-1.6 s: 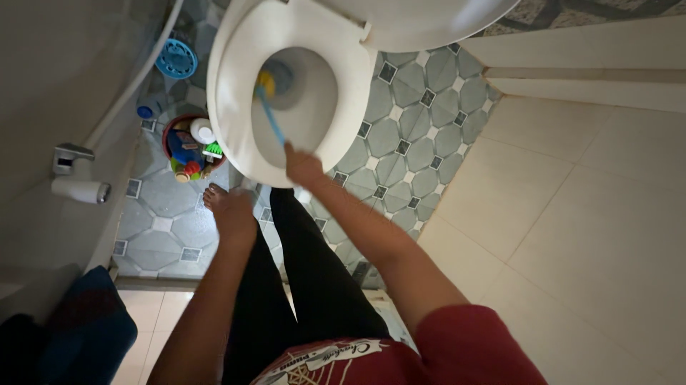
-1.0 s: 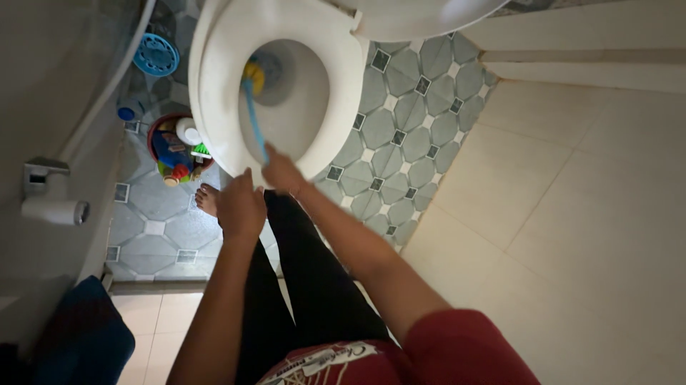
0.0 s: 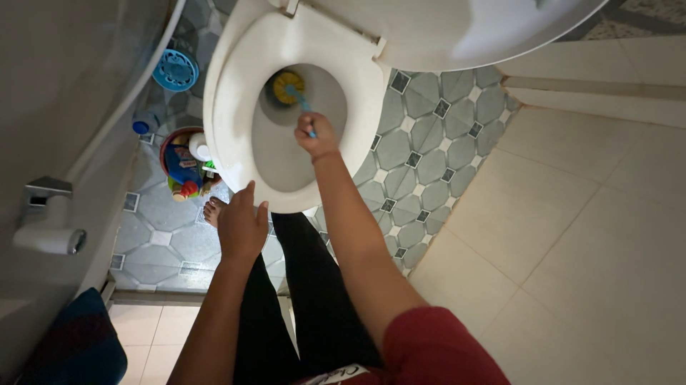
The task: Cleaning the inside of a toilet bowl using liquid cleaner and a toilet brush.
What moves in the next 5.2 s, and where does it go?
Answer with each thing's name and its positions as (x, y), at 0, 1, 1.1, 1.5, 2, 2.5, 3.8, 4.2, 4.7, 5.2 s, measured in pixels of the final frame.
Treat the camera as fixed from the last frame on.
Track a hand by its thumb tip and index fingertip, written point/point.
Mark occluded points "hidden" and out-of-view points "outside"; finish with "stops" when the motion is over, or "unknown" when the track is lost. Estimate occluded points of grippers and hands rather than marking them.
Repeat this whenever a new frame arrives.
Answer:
blue toilet brush with yellow and blue bristles: (299, 99) (319, 112) (320, 115) (271, 132) (321, 112) (337, 109) (287, 175) (279, 151) (261, 152) (258, 148)
left hand: (267, 202)/(253, 182) (262, 225)/(252, 205) (256, 224)/(245, 205) (257, 227)/(247, 207) (250, 224)/(240, 205) (252, 228)/(241, 207) (273, 237)/(261, 213) (280, 219)/(270, 203) (286, 200)/(275, 197) (287, 195)/(280, 203)
right hand: (306, 117)/(311, 119) (309, 169)/(321, 151) (300, 165)/(315, 150) (285, 184)/(289, 161) (317, 163)/(326, 142) (350, 177)/(349, 148) (328, 213)/(315, 190) (302, 197)/(295, 171) (278, 204)/(274, 175) (268, 183)/(267, 156)

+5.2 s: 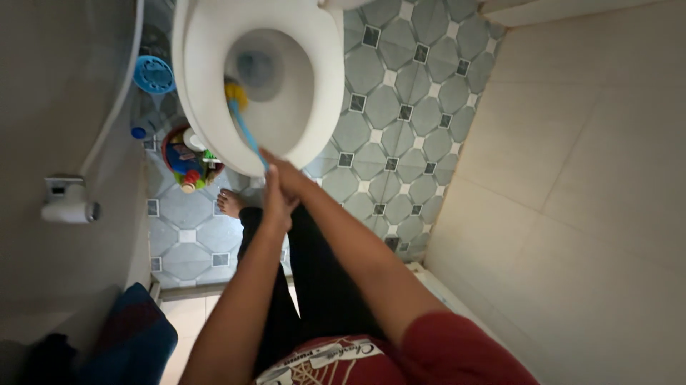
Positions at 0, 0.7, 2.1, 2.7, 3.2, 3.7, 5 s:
blue toilet brush with yellow and blue bristles: (243, 126) (250, 134) (259, 78) (252, 79) (249, 93) (248, 122) (292, 113)
left hand: (272, 155)/(274, 171) (273, 166)/(287, 171) (277, 133)/(283, 130) (261, 130)/(270, 134) (262, 134)/(272, 140) (272, 141)/(280, 150) (275, 155)/(279, 156)
right hand: (261, 157)/(254, 133) (269, 159)/(266, 143) (270, 117)/(264, 91) (265, 114)/(265, 91) (262, 129)/(262, 104) (265, 129)/(263, 105) (294, 148)/(300, 137)

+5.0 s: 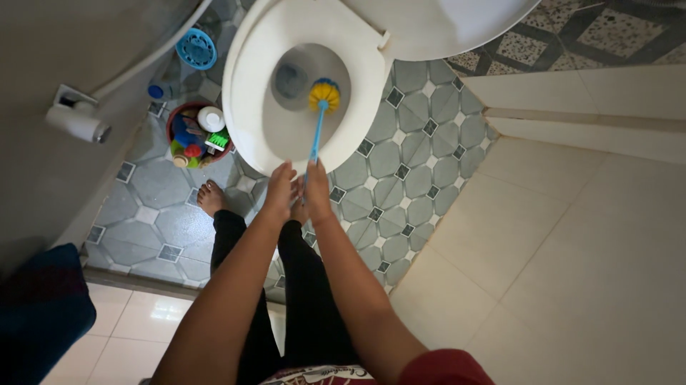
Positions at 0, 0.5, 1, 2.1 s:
blue toilet brush with yellow and blue bristles: (318, 128) (286, 142) (292, 152) (355, 181)
left hand: (288, 160)/(289, 164) (302, 192)/(300, 190) (302, 205)/(294, 196) (336, 234)/(333, 218)
right hand: (309, 160)/(316, 153) (293, 222)/(296, 200) (288, 232)/(291, 211) (334, 247)/(339, 231)

